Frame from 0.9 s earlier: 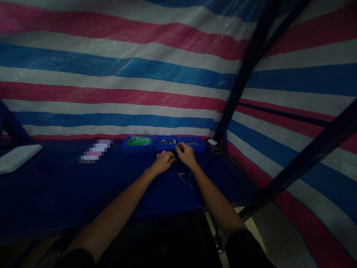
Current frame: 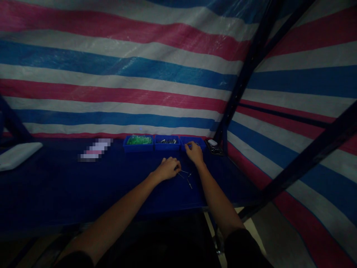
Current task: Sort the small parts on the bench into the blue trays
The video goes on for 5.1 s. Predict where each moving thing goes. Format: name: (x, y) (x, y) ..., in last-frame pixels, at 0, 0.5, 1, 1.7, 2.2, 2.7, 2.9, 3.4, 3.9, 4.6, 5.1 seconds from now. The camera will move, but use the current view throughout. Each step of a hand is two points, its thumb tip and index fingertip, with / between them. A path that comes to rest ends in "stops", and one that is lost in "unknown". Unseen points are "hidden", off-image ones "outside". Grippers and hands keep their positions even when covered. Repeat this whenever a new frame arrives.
thin metal pin with sleeve: (184, 172) (168, 153) hidden hidden hidden hidden hidden hidden hidden hidden hidden
thin metal pin with sleeve: (183, 177) (183, 177) (178, 176) (167, 153) hidden hidden hidden hidden hidden hidden hidden
thin metal pin with sleeve: (190, 176) (190, 176) (190, 176) (190, 176) (190, 176) (187, 176) (184, 167) (171, 153) (169, 152) hidden hidden
left hand: (180, 170)/(180, 170) (165, 150)/(164, 156) (176, 177)/(177, 173) (166, 150)/(167, 151) (183, 173)/(189, 168) (186, 175)/(188, 175) (180, 168)/(186, 165) (169, 153)/(171, 151) (167, 148)/(168, 147) (168, 239)/(169, 233) (170, 240)/(171, 233)
right hand: (186, 145)/(187, 145) (171, 154)/(171, 156) (193, 142)/(195, 142) (169, 155)/(169, 155) (195, 139)/(195, 140) (194, 143)/(195, 143) (194, 143)/(196, 143) (173, 153)/(172, 153) (172, 152)/(172, 154) (195, 139)/(197, 140) (185, 187)/(190, 181)

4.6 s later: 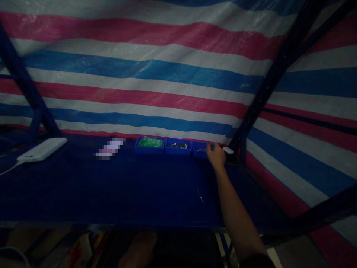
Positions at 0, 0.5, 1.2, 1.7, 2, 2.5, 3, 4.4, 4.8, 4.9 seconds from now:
blue plastic tray: (202, 150) (202, 150) (202, 150) (202, 150) (202, 150) (205, 148) (206, 148) (212, 152) stops
blue plastic tray: (179, 147) (179, 147) (179, 147) (179, 147) (179, 147) (179, 147) hidden (179, 153) stops
bunch of thin metal pins: (201, 150) (201, 150) (201, 150) (201, 150) (201, 150) (204, 149) (206, 149) (211, 153) stops
thin metal pin with sleeve: (201, 197) (201, 197) (175, 164) (172, 165) (202, 148) hidden hidden hidden hidden hidden
left hand: (173, 255)/(175, 248) (174, 256)/(176, 246) (172, 173)/(173, 171) (172, 161)/(170, 169) (174, 160)/(174, 161) (178, 156)/(180, 156) unknown
right hand: (209, 145)/(210, 146) (195, 199)/(201, 193) (179, 162)/(179, 170) (176, 166)/(175, 172) (200, 149)/(202, 149) (198, 151)/(198, 157) (205, 153)/(205, 160) (221, 156)/(219, 157) (219, 156)/(218, 157) (218, 156)/(218, 154)

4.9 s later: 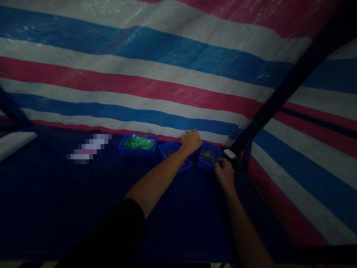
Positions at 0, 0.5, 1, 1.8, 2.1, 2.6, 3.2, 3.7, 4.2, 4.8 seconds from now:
blue plastic tray: (209, 157) (210, 157) (209, 157) (202, 158) (199, 158) (200, 161) (196, 163) (193, 162) (192, 164) (193, 167)
blue plastic tray: (175, 157) (172, 157) (170, 165) (167, 168) (165, 168) (173, 167) (169, 164) (169, 161) (168, 163) (170, 164)
bunch of short grey metal sleeves: (171, 154) (170, 156) (169, 166) (166, 170) (165, 170) hidden hidden (169, 164) (168, 170) hidden
bunch of thin metal pins: (208, 156) (208, 157) (208, 158) (202, 159) (198, 159) (199, 161) (195, 164) (192, 163) (192, 166) (189, 168)
left hand: (199, 140)/(197, 137) (198, 164)/(193, 155) (163, 164)/(160, 160) (162, 163)/(157, 162) (162, 159)/(158, 159) (176, 171)/(170, 157) (171, 166)/(164, 155) (171, 167)/(165, 155) (168, 167)/(172, 160) (173, 174)/(166, 158)
right hand: (217, 163)/(218, 160) (220, 163)/(218, 163) (223, 161)/(221, 159) (216, 160)/(215, 153) (206, 160)/(208, 155) (208, 165)/(214, 159) (201, 169)/(207, 162) (199, 168)/(206, 162) (199, 170)/(204, 166) (196, 172)/(203, 169)

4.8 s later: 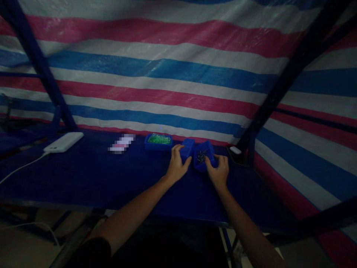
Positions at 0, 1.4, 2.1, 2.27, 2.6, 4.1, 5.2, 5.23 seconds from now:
blue plastic tray: (204, 156) (216, 159) (218, 157) (216, 159) (214, 157) (217, 143) (210, 144) (210, 145)
bunch of thin metal pins: (201, 156) (200, 137) (207, 136) (207, 134) (205, 132) (199, 140) stops
left hand: (189, 158)/(184, 146) (190, 163)/(180, 151) (188, 163)/(180, 152) (188, 163)/(179, 152) (189, 165)/(175, 149) (184, 165)/(173, 150) (180, 168)/(173, 154) (180, 167)/(173, 154)
right hand: (207, 157)/(212, 156) (228, 159)/(231, 161) (226, 160)/(232, 161) (227, 161)/(232, 161) (220, 163)/(229, 159) (224, 142)/(225, 144) (220, 146)/(220, 147) (220, 146)/(220, 147)

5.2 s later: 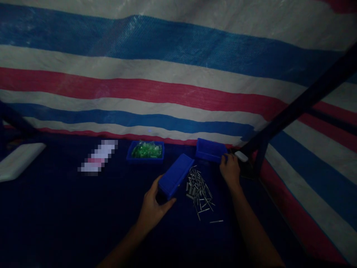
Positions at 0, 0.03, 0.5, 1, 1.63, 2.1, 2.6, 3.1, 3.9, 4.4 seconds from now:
blue plastic tray: (176, 176) (176, 176) (178, 177) (180, 177) (171, 156) (180, 145) (184, 150) stops
bunch of short grey metal sleeves: (191, 189) (191, 189) (194, 189) (197, 189) (177, 199) (182, 197) (182, 197) (182, 197) (184, 196) (180, 192)
bunch of thin metal pins: (200, 191) (200, 191) (200, 191) (200, 191) (200, 191) (200, 191) (200, 191) (200, 191) (197, 201) (197, 195)
left hand: (173, 198)/(164, 175) (173, 198)/(164, 175) (173, 200)/(167, 177) (165, 200)/(168, 177) (160, 156)/(155, 147) (168, 159)/(160, 146) unknown
right hand: (223, 157)/(223, 154) (224, 156)/(223, 154) (197, 180)/(195, 171) (175, 197)/(168, 186) (180, 185)/(180, 171) (190, 157)/(184, 154) (193, 166)/(193, 155) (199, 228)/(201, 196) (186, 180)/(181, 169) (191, 171)/(185, 168)

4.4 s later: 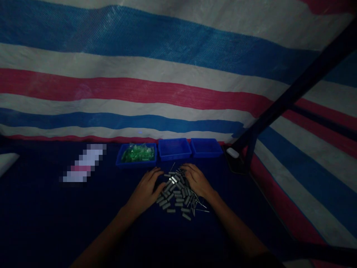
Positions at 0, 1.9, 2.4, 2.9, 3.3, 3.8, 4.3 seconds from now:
blue plastic tray: (137, 156) (154, 182) (155, 179) (141, 179) (138, 186) (140, 201) (141, 197)
bunch of green plastic parts: (138, 153) (164, 180) (169, 177) (163, 177) (161, 183) (168, 191) (188, 184)
bunch of short grey metal sleeves: (175, 195) (168, 204) stops
left hand: (163, 183)/(165, 174) (147, 198)/(165, 194) (151, 189)/(153, 178) (140, 192)/(135, 188) (135, 202)/(127, 201) (135, 219)/(122, 218) (135, 214)/(126, 212)
right hand: (186, 173)/(179, 169) (151, 192)/(165, 160) (172, 173)/(178, 169) (190, 177)/(197, 173) (186, 179)/(198, 165) (133, 242)/(132, 181) (140, 226)/(148, 200)

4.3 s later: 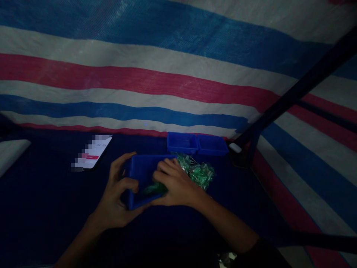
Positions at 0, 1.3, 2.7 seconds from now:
blue plastic tray: (150, 180) (147, 142) (148, 142)
bunch of green plastic parts: (192, 172) (187, 180) (177, 189)
bunch of short grey metal sleeves: (174, 188) (174, 188) (175, 196)
left hand: (144, 195)/(137, 192) (137, 149)/(136, 141) (176, 179)/(177, 166)
right hand: (148, 206)/(155, 184) (193, 153)/(197, 152) (178, 174)/(182, 165)

